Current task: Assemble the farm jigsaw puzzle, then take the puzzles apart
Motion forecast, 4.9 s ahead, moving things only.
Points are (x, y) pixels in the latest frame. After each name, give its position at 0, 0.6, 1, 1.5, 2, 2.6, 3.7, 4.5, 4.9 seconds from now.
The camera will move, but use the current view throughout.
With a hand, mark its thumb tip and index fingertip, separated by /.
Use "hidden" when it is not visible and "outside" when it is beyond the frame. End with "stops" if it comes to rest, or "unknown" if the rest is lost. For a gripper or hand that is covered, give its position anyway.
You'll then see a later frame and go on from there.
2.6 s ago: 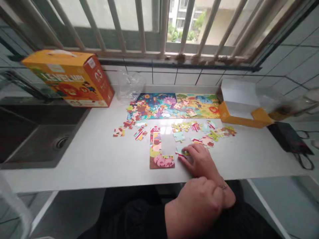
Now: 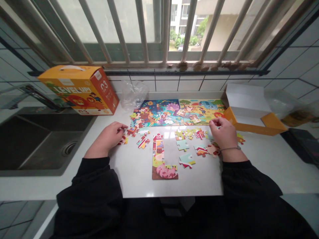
left hand: (124, 131)/(127, 130) (120, 129)/(126, 128) (149, 141)/(154, 143) (161, 149)/(164, 151) (163, 151)/(164, 153) (163, 151)/(162, 154) (158, 142)/(155, 144) stops
right hand: (211, 122)/(212, 124) (218, 123)/(219, 126) (197, 160)/(196, 154) (189, 167)/(191, 160) (197, 161)/(197, 159) (225, 146)/(224, 142) (230, 146)/(230, 144) (227, 145)/(230, 146) (213, 134)/(217, 130)

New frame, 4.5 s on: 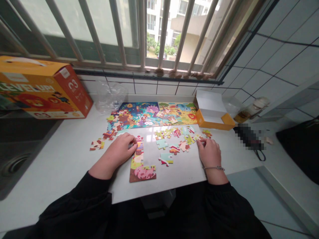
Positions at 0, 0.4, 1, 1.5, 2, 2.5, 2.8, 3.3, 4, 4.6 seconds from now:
brown edge puzzle piece with green band: (168, 133) (168, 133) (168, 133) (147, 146) (150, 147) (151, 147) (151, 150) (155, 172) stops
yellow-green puzzle piece with brown and cream patches: (159, 134) (159, 134) (159, 134) (146, 142) (155, 130) (148, 133) stops
left hand: (137, 144)/(135, 147) (137, 144)/(135, 146) (136, 143)/(133, 146) (141, 140)/(141, 146) (140, 141)/(138, 146) (143, 151)/(143, 153) (143, 153)/(142, 155) (140, 156)/(137, 158) stops
right hand: (199, 141)/(201, 142) (188, 133)/(190, 129) (171, 125)/(174, 120) (149, 149)/(153, 143) (154, 136)/(155, 137) (148, 151)/(150, 147) (150, 152)/(153, 149) (158, 179)/(151, 177) (158, 179)/(152, 177) (169, 169)/(162, 164)

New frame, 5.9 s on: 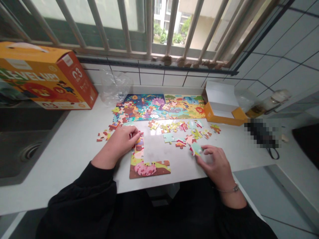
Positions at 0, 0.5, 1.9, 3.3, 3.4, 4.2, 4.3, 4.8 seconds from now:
mint-green puzzle piece with red stripe: (195, 149) (217, 144) hidden hidden hidden hidden hidden (218, 146)
olive-green and brown puzzle piece: (215, 129) (215, 129) (215, 129) (215, 129) (215, 129) (209, 133) (196, 140) (152, 160)
right hand: (199, 156)/(205, 156) (218, 149)/(220, 146) (212, 137)/(213, 132) (218, 133)/(224, 129) (218, 133)/(224, 128) (214, 132)/(224, 126) (201, 135)/(208, 126) (152, 150)/(155, 140)

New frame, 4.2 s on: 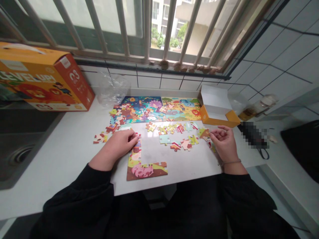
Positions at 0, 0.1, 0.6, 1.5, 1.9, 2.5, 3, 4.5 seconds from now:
olive-green and brown puzzle piece: (204, 134) (193, 141) (150, 161) (146, 160) (145, 160) (147, 157) stops
left hand: (139, 137)/(132, 143) (139, 138)/(132, 143) (139, 138)/(133, 143) (139, 138)/(133, 144) (139, 138)/(132, 144) (139, 138)/(133, 144) (127, 127)/(125, 125) (97, 114)/(111, 124)
right hand: (209, 134)/(219, 128) (197, 136)/(204, 128) (150, 151)/(152, 142) (149, 152)/(147, 147) (147, 159)/(143, 158) (131, 195)/(134, 168) (131, 194)/(135, 169) (129, 201)/(132, 173)

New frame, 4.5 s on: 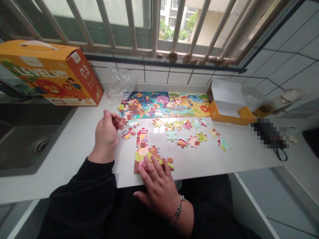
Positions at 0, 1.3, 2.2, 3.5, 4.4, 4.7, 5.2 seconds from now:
brown puzzle piece with teal figure: hidden (137, 115) (137, 115) (137, 115) (140, 113) (144, 114) (166, 152)
left hand: (106, 108)/(119, 119) (121, 129)/(114, 127) (133, 134)/(125, 133) (133, 136)/(124, 134) (145, 116)/(139, 112) (143, 114)/(138, 115) (163, 146)/(160, 146)
right hand: (136, 193)/(139, 167) (189, 156)/(193, 167) stops

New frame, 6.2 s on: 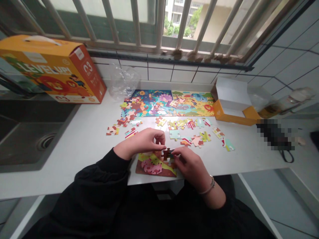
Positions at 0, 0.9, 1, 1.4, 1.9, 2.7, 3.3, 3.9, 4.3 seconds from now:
left hand: (165, 148)/(162, 147) (158, 151)/(160, 151) (159, 151)/(160, 151) (159, 152)/(160, 152) (158, 151)/(158, 151) (156, 146)/(154, 146) (116, 116)/(118, 118) (120, 126)/(115, 124) (124, 127)/(120, 122)
right hand: (178, 156)/(174, 156) (168, 155)/(166, 152) (167, 156)/(166, 152) (166, 155)/(164, 154) (171, 180)/(172, 175) (171, 167)/(174, 169) (174, 166)/(174, 168) stops

